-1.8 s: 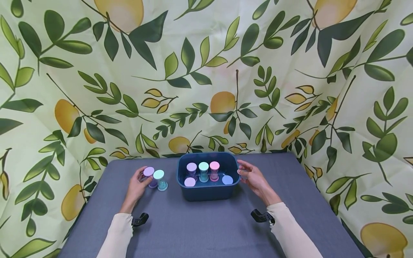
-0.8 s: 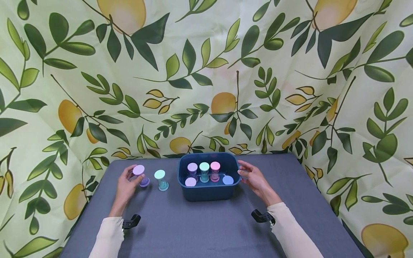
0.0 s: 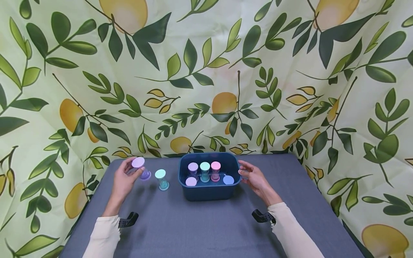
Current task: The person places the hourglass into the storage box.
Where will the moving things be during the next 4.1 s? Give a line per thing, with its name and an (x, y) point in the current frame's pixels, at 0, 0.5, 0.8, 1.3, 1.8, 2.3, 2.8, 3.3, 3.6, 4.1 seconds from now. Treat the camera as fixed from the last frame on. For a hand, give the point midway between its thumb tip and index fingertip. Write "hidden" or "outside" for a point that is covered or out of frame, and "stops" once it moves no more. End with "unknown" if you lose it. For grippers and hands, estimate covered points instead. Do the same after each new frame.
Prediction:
purple hourglass: (142, 168) (147, 164) (153, 162) (164, 158) (177, 155) (190, 158) (199, 161) (207, 166) (210, 170) (214, 174)
left hand: (140, 164) (145, 160) (151, 157) (162, 153) (177, 151) (191, 154) (200, 156) (209, 163) (213, 168) (217, 173)

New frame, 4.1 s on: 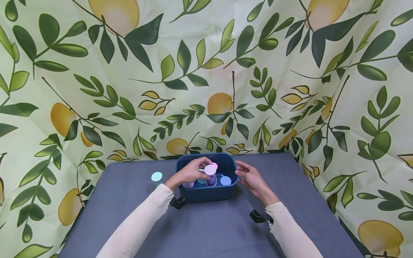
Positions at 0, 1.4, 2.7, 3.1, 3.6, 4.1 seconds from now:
purple hourglass: (211, 175) (214, 183) stops
left hand: (213, 174) (214, 184) (216, 183) (213, 176) (203, 172) (193, 171)

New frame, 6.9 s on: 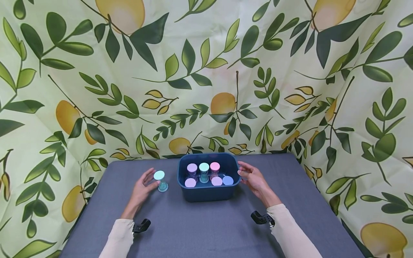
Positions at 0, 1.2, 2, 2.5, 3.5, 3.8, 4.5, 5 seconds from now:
mint green hourglass: (161, 181) (161, 182) (154, 178) (153, 171) (171, 158) (178, 157) (194, 161) (201, 167)
left hand: (157, 177) (160, 178) (153, 174) (152, 167) (170, 153) (177, 152) (194, 157) (201, 164)

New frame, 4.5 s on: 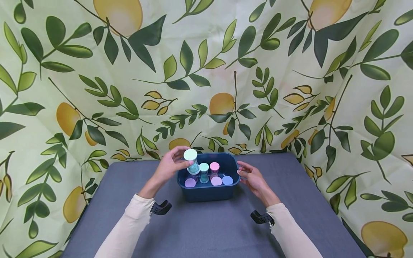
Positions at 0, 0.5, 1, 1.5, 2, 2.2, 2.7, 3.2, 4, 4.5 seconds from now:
mint green hourglass: (192, 161) (199, 167) (203, 172) (205, 177) (205, 179) (205, 181) stops
left hand: (193, 157) (200, 164) (205, 171) (206, 177) (207, 181) (207, 182) (207, 184) (207, 185) (207, 180) (202, 175)

